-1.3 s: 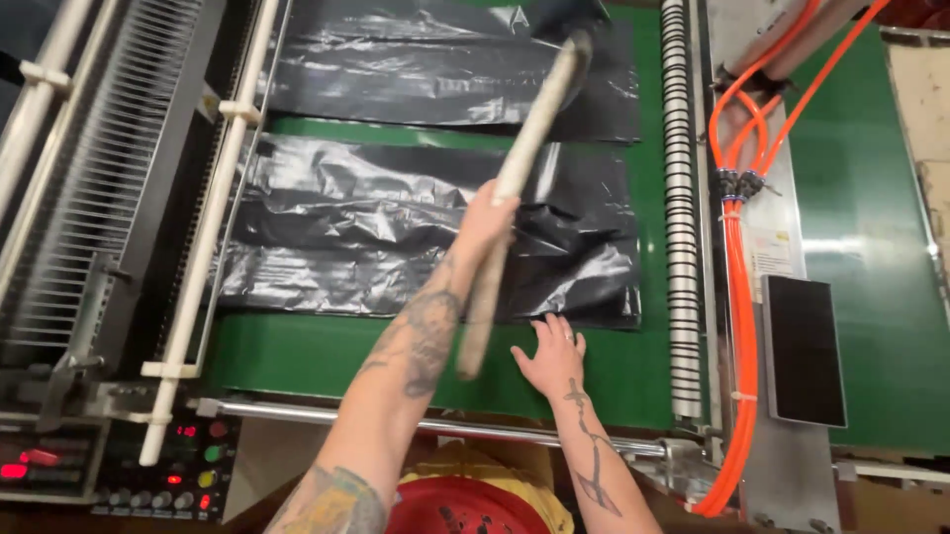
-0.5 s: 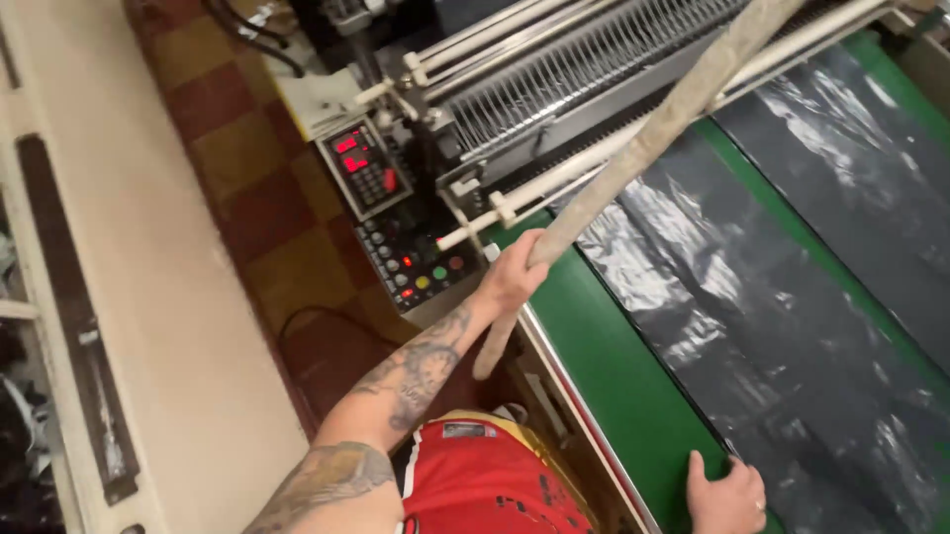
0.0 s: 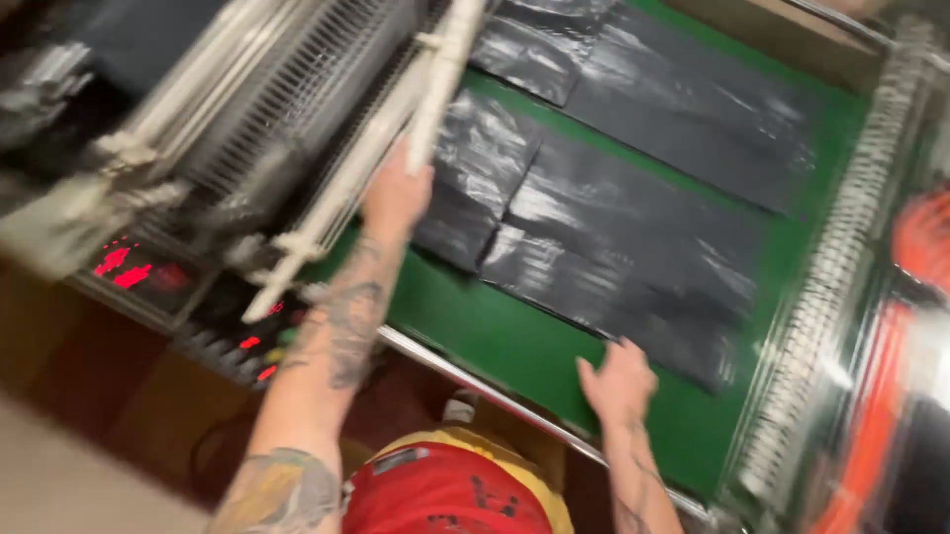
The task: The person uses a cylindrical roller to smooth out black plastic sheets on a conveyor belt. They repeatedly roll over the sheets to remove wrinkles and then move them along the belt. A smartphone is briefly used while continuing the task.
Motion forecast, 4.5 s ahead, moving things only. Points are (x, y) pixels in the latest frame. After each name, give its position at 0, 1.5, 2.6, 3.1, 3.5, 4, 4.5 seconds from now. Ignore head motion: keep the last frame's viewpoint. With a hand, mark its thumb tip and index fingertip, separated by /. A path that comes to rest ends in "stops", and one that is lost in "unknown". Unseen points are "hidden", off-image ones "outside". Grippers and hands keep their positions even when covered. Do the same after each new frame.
long white cylindrical roller stick: (423, 141) (391, 146) (498, 266) (465, 263) (438, 261) (405, 258) (435, 265)
left hand: (431, 172)/(407, 139) (398, 179)/(377, 139) (470, 298)/(475, 261) unknown
right hand: (586, 364)/(611, 349) (592, 364)/(616, 348) (845, 497)/(921, 510) (826, 492)/outside outside/(808, 528) (567, 448)/(588, 441) (572, 432)/(600, 451)

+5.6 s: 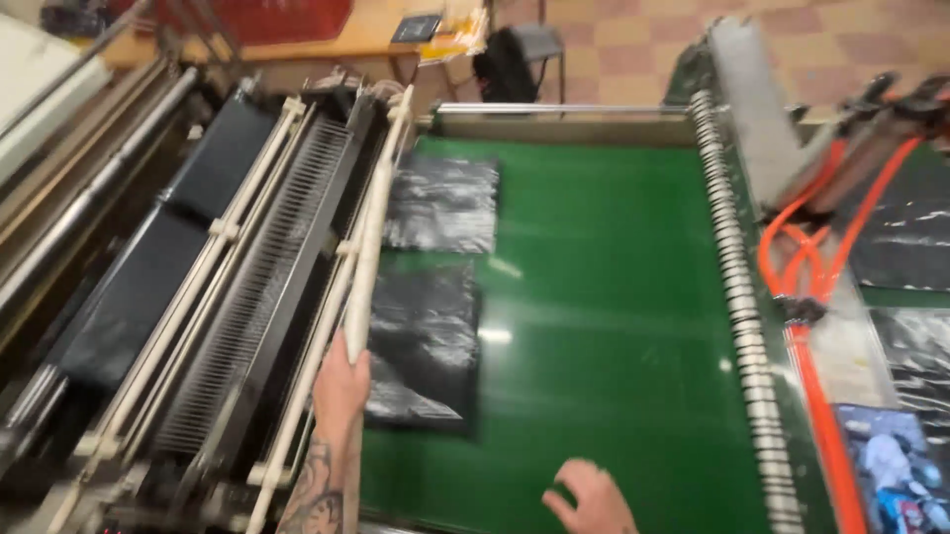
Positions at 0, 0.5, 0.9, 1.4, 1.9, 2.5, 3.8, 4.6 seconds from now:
long white cylindrical roller stick: (356, 329) (602, 346) (492, 360) (395, 400) (358, 398) (491, 327) (329, 352) (619, 315)
left hand: (368, 356)/(343, 333) (610, 345)/(599, 324) (486, 380)/(479, 353) (392, 464)/(371, 431) (368, 427)/(341, 401) (500, 335)/(482, 312) (341, 377)/(314, 355) (626, 358)/(602, 318)
right hand: (547, 497)/(557, 481) (566, 477)/(576, 481) (564, 467)/(574, 446) (569, 472)/(581, 443) (575, 478)/(584, 453) (575, 478)/(585, 459) (577, 478)/(590, 459) outside

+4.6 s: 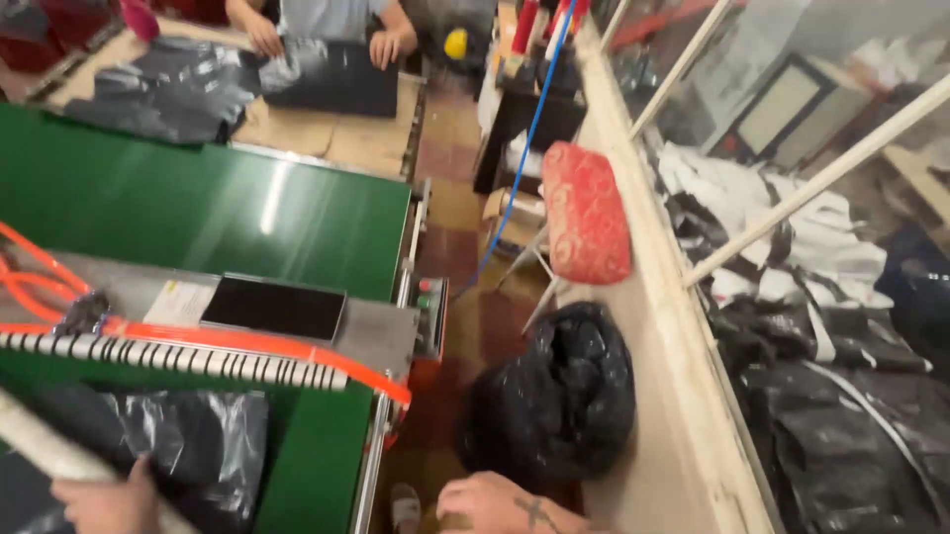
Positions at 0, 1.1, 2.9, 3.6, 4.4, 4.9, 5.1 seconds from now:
long white cylindrical roller stick: (67, 463) outside outside outside outside (130, 435) (113, 491)
left hand: (142, 457)/(62, 488) outside outside outside outside (167, 440)/(115, 452) (108, 477)/(72, 495)
right hand: (435, 532)/(442, 516) (305, 299)/(293, 304) (329, 335)/(300, 301) (289, 319)/(229, 277) (290, 315)/(232, 282) (348, 346)/(307, 306) (342, 357)/(326, 313)

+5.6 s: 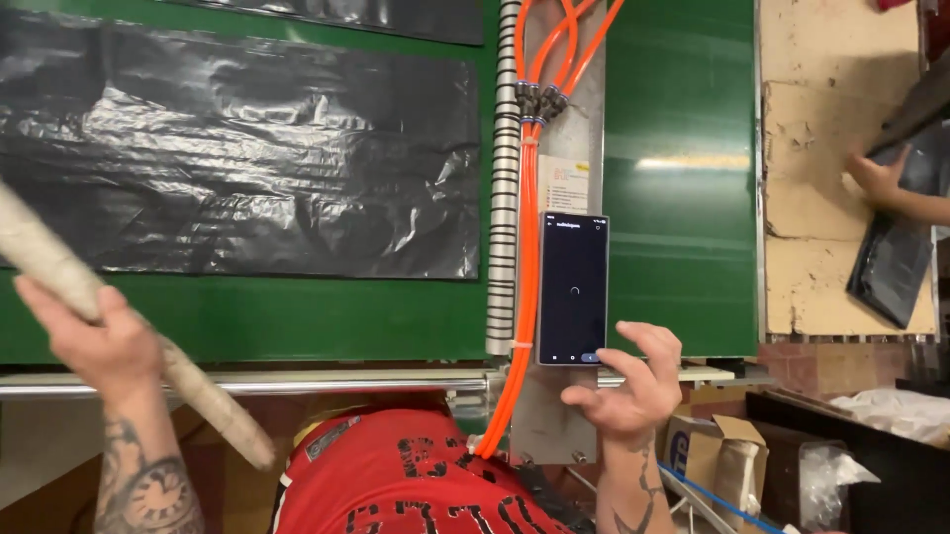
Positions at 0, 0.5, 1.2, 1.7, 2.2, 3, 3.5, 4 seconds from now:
long white cylindrical roller stick: (67, 279) (82, 217) (356, 145) (136, 256) (57, 185) (295, 177) (25, 266) (147, 107)
left hand: (104, 292)/(25, 276) (62, 103)/(58, 130) (368, 133)/(355, 105) (173, 302)/(116, 272) (70, 146)/(42, 141) (306, 188)/(286, 148) (64, 275)/outside (216, 106)/(167, 71)
right hand: (564, 398)/(599, 357) (593, 331)/(619, 239) (632, 264)/(613, 223) (640, 270)/(618, 227) (616, 337)/(621, 252) (595, 407)/(620, 319) (578, 384)/(614, 305) (586, 401)/(621, 336)

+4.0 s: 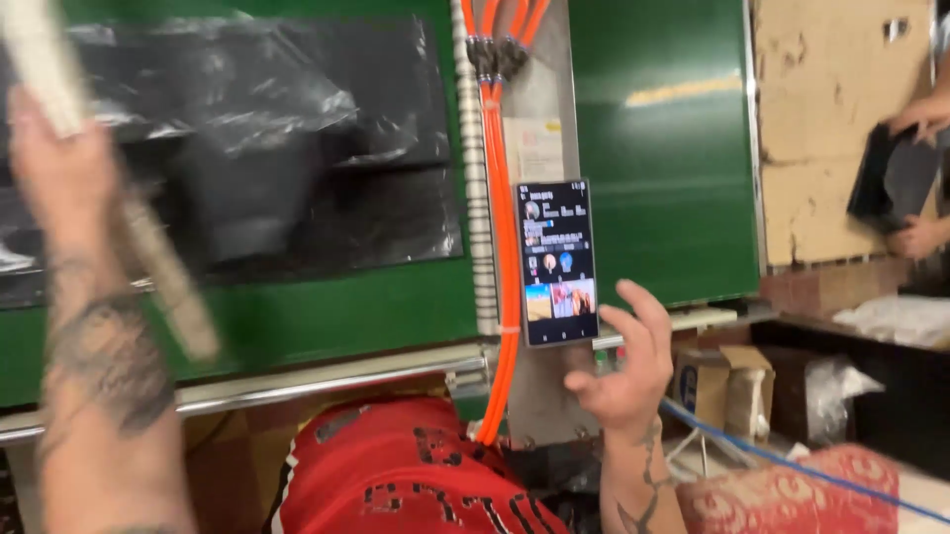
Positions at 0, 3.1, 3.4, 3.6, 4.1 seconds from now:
long white cylindrical roller stick: (71, 126) hidden hidden (83, 238) (128, 296)
right hand: (575, 386)/(607, 310) (539, 365)/(579, 287) (546, 394)/(605, 311) (565, 385)/(614, 300) (565, 361)/(607, 289)

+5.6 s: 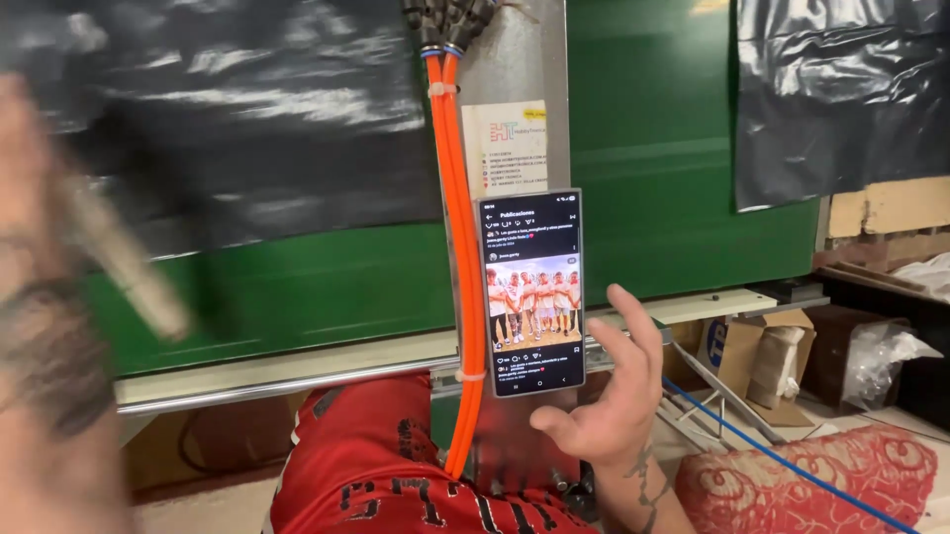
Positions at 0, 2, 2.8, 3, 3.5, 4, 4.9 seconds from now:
long white cylindrical roller stick: (82, 208) (61, 400) (333, 108) (242, 148) (175, 126) (114, 106) (5, 246)
left hand: (5, 79)/(55, 96) (29, 362)/outside (347, 109)/(312, 58) (258, 133)/(234, 82) unknown
right hand: (538, 422)/(598, 322) (519, 453)/(562, 359) (512, 429)/(572, 310) (512, 437)/(551, 321) (519, 437)/(581, 319) (516, 438)/(581, 321) (525, 424)/(577, 344)

